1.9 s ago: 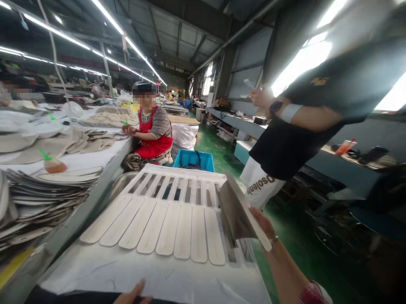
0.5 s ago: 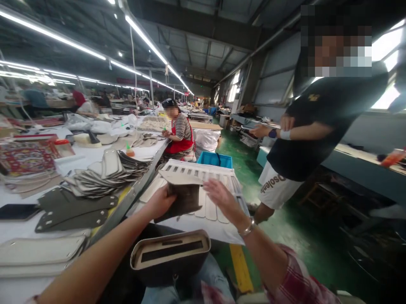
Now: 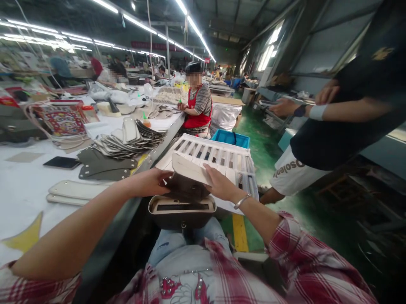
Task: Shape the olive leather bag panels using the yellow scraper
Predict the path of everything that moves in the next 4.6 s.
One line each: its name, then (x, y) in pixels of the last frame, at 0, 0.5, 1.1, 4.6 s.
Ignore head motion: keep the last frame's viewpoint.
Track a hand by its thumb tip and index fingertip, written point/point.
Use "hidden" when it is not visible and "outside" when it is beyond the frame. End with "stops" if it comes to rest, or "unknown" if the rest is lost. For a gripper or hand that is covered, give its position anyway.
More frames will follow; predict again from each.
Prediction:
cream and olive leather insert panel: (189, 175) (185, 191) (173, 205) (188, 201)
olive leather bag body: (182, 213) (182, 213) (171, 217) (190, 201)
left hand: (168, 188)/(175, 183) (165, 205)/(168, 205) (153, 200)/(151, 194) (193, 213)/(200, 204)
right hand: (203, 185)/(203, 164) (199, 205)/(197, 179) (189, 214)/(179, 196) unknown

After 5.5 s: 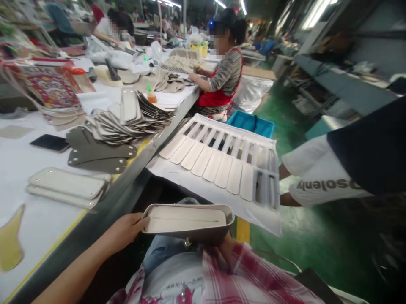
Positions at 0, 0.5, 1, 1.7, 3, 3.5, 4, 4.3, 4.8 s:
left hand: (150, 216)/(142, 231) (151, 219)/(145, 229) (152, 215)/(144, 226) (150, 210)/(143, 225) (153, 212)/(146, 225) (151, 215)/(148, 223) (152, 213)/(150, 219) (152, 214)/(148, 223) (153, 214)/(147, 223)

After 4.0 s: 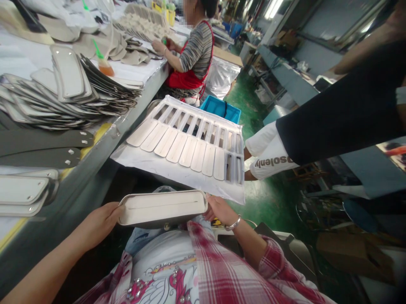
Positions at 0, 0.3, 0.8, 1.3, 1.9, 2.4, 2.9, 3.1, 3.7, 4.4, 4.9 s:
cream and olive leather insert panel: (163, 207) (163, 207) (162, 206) (163, 206) (168, 206) (167, 205) (168, 202) (167, 199) (164, 208) (177, 211) (168, 210)
olive leather bag body: (164, 222) (163, 222) (163, 222) (164, 222) (165, 222) (163, 221) (168, 189) (167, 185) (165, 224) (175, 222) (172, 192)
left hand: (125, 206)/(124, 213) (126, 207)/(122, 217) (127, 208)/(122, 218) (128, 207)/(122, 218) (112, 201)/(115, 217) (122, 205)/(116, 212) (131, 199)/(123, 208) (131, 196)/(122, 206) (128, 207)/(122, 200) (177, 205)/(187, 198) (164, 200)/(180, 197)
right hand: (207, 194)/(204, 210) (202, 200)/(204, 210) (204, 200)/(205, 209) (205, 199)/(206, 205) (198, 201)/(204, 205) (197, 200)/(203, 204) (196, 197)/(204, 201) (196, 196)/(203, 200) (198, 200)/(201, 193) (198, 201)/(195, 202) (190, 196)/(185, 193)

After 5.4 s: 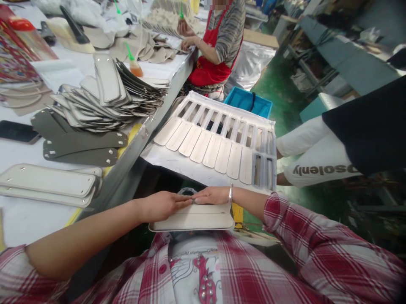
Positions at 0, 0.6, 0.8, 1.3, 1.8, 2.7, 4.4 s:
cream and olive leather insert panel: (192, 218) (179, 214) (190, 211) (204, 222) (199, 242) (192, 230) (187, 218)
olive leather bag body: (192, 204) (178, 203) (188, 200) (200, 206) (198, 255) (192, 245) (184, 229)
left hand: (175, 209)/(194, 204) (159, 208)/(172, 203) (162, 210)/(174, 203) (171, 213)/(181, 206) (215, 234)/(213, 234) (216, 225)/(212, 225) (180, 220)/(177, 216)
right hand: (196, 203)/(187, 202) (167, 202)/(160, 201) (177, 200)/(169, 199) (216, 202)/(208, 197) (233, 235)/(230, 234) (224, 225)/(226, 246) (196, 213)/(188, 230)

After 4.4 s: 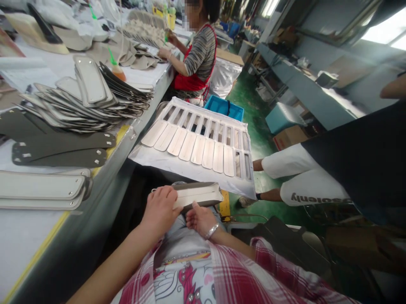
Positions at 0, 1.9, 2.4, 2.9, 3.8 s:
cream and olive leather insert panel: (188, 196) (183, 213) (203, 220) (203, 220) (195, 193)
olive leather bag body: (187, 205) (179, 228) (202, 237) (202, 237) (199, 203)
yellow scraper: outside outside (88, 229) (188, 199) (220, 192)
left hand: (179, 205)/(177, 201) (64, 232)/(36, 221) unknown
right hand: (192, 198)/(187, 214) (171, 211)/(172, 226) (173, 231)/(175, 251) (210, 197)/(204, 198) (216, 174)/(219, 182)

